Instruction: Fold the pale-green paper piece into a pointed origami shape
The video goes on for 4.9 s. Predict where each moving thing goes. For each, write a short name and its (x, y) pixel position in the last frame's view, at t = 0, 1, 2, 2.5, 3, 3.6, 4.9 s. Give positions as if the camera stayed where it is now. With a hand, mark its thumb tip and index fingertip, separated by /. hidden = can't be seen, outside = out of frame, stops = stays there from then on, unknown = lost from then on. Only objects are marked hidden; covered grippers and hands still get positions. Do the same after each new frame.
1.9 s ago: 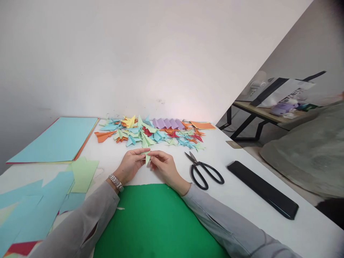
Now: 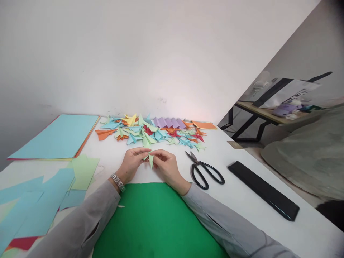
pale-green origami paper piece: (151, 159) (151, 153) (150, 153) stops
left hand: (151, 153)/(151, 151) (150, 150)/(149, 144) (154, 155)/(149, 155) (153, 156)/(147, 155) (153, 155)/(148, 153) (153, 155)/(148, 155) (153, 154)/(146, 156)
right hand: (153, 158)/(150, 155) (151, 154)/(154, 150) (150, 155)/(153, 157) (151, 154)/(151, 157) (151, 152)/(153, 156) (153, 150)/(152, 160) (146, 157)/(150, 165)

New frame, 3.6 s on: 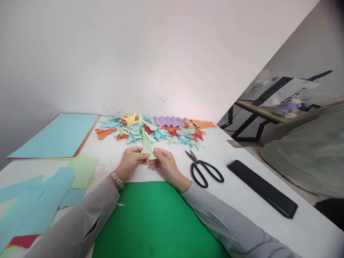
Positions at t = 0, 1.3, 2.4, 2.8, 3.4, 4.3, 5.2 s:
pale-green origami paper piece: (148, 150) (148, 151) (148, 150) (150, 153) (150, 153) (147, 154) (152, 157)
left hand: (153, 154)/(148, 154) (152, 153)/(146, 155) (150, 152)/(145, 140) (150, 151)/(149, 151) (151, 154)/(148, 151) stops
right hand: (153, 149)/(151, 158) (146, 156)/(150, 164) (150, 152)/(152, 151) (152, 153)/(152, 151) (152, 152)/(153, 151) (148, 151)/(150, 161) (145, 159)/(152, 164)

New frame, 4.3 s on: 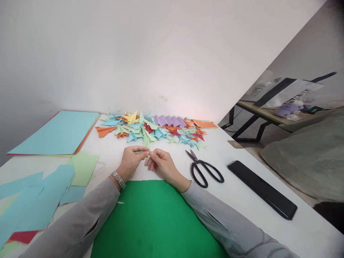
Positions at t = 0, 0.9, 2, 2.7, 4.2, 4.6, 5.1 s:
pale-green origami paper piece: (147, 153) (152, 156) (150, 155) (149, 155) (151, 145) (153, 147) (154, 148)
left hand: (150, 152)/(148, 150) (153, 154)/(147, 151) (149, 151)/(142, 151) (151, 151)/(144, 151) (149, 149)/(147, 145) (152, 154)/(149, 150) (155, 159)/(150, 151)
right hand: (149, 150)/(150, 160) (145, 157)/(152, 163) (144, 155)/(147, 162) (149, 152)/(148, 161) (152, 148)/(153, 151) (147, 150)/(151, 155) (152, 146)/(156, 155)

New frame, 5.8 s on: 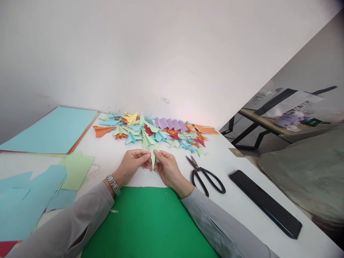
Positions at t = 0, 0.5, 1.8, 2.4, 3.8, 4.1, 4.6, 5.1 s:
pale-green origami paper piece: (153, 156) (153, 156) (153, 159) (151, 160) (150, 162) (147, 160) stops
left hand: (154, 154)/(153, 158) (154, 154)/(152, 160) (152, 162)/(153, 160) (149, 162)/(151, 158) (150, 160)/(151, 159) (150, 160)/(146, 160) (148, 162)/(146, 159) (147, 162)/(145, 160)
right hand: (153, 150)/(155, 160) (153, 150)/(156, 160) (152, 152)/(154, 159) (152, 157)/(153, 143) (152, 158)/(151, 156) stops

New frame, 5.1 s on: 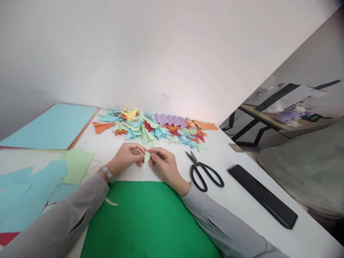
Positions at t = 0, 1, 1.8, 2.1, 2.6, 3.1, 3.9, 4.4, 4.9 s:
pale-green origami paper piece: (147, 156) (143, 155) (149, 152) (150, 152) (150, 153) (149, 154) (152, 153) (153, 160) (153, 162)
left hand: (147, 157)/(145, 155) (150, 156)/(142, 152) (150, 153)/(147, 150) (147, 152)/(146, 150) (151, 155)/(146, 153) (153, 152)/(144, 159) (151, 159)/(147, 164) (153, 167)/(149, 170) (155, 167)/(149, 173)
right hand: (150, 153)/(147, 152) (145, 155)/(146, 154) (146, 155)/(152, 153) (153, 148)/(154, 146) (145, 156)/(150, 157) (146, 156)/(151, 150) (147, 152)/(150, 159) (144, 157)/(149, 165) (148, 156)/(151, 165)

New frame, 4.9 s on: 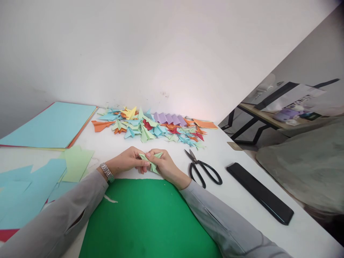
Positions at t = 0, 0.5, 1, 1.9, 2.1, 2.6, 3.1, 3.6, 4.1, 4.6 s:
pale-green origami paper piece: (152, 159) (152, 155) (152, 160) (153, 157) (153, 157) (151, 156) (150, 148) (146, 147) (147, 149) (146, 151)
left hand: (154, 165)/(148, 170) (151, 158)/(146, 166) (153, 160)/(142, 167) (154, 153)/(148, 165) (153, 152)/(140, 162) (144, 140)/(141, 150) (146, 143)/(141, 148) (148, 147)/(141, 144) (148, 149)/(146, 146) (148, 149)/(146, 150)
right hand: (146, 154)/(150, 163) (145, 153)/(146, 167) (140, 162)/(140, 169) (143, 161)/(149, 169) (144, 160)/(149, 168) (145, 159)/(149, 167) (151, 149)/(151, 153) (148, 151)/(146, 145) (150, 153)/(148, 147) (148, 152)/(147, 148)

